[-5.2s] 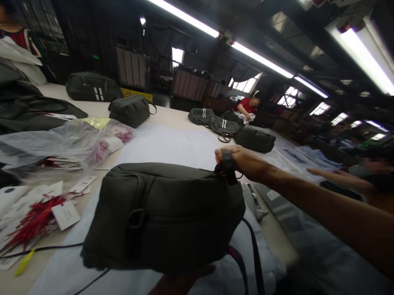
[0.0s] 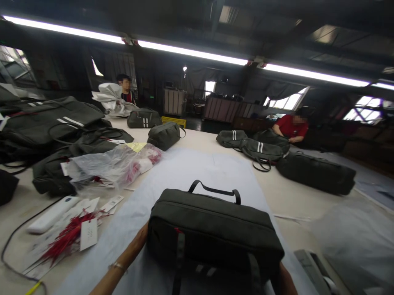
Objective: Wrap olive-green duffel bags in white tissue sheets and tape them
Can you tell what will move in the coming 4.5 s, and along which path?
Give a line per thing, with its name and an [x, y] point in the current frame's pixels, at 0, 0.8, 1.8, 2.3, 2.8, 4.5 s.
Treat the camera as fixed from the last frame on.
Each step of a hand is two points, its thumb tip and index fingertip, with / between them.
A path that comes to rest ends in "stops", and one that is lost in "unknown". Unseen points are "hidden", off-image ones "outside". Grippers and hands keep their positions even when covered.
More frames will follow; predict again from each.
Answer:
olive-green duffel bag: hidden [207, 232] [188, 248] [183, 242] [174, 262] [197, 223]

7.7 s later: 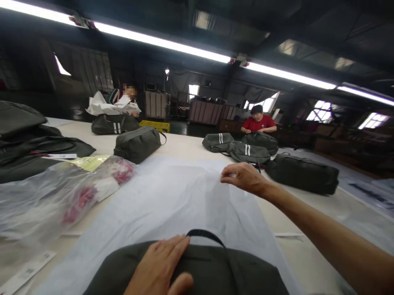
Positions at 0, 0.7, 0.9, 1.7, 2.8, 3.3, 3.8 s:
white tissue sheet: [182, 205] [181, 235] [179, 270] [174, 293] [203, 290] [204, 285] [198, 288]
right hand: [222, 180]/[223, 181] outside outside outside [319, 283]/[324, 278] outside outside

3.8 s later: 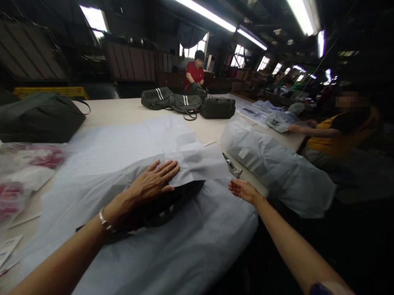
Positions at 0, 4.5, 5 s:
white tissue sheet: [154, 174] hidden [132, 193]
left hand: [174, 189]/[180, 169] [55, 271]/outside [61, 244]/[69, 225]

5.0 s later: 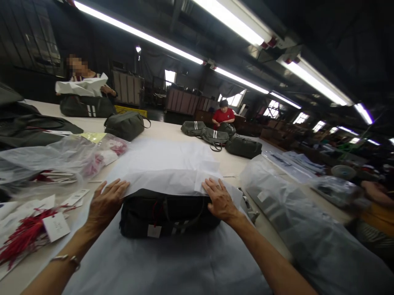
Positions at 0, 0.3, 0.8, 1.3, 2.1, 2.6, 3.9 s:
white tissue sheet: [169, 180] [170, 175] [169, 185] [173, 194] [188, 188] [206, 190] [195, 191]
left hand: [126, 193]/[131, 185] [122, 189]/[127, 187] [91, 205]/[105, 197] [105, 217]/[115, 202] [201, 215]/[214, 203] [202, 215]/[213, 202] [200, 218]/[211, 202]
right hand: [212, 203]/[201, 183] [213, 191]/[206, 182] [227, 194]/[221, 191] [214, 209]/[208, 198] [238, 263]/[234, 258] outside unknown

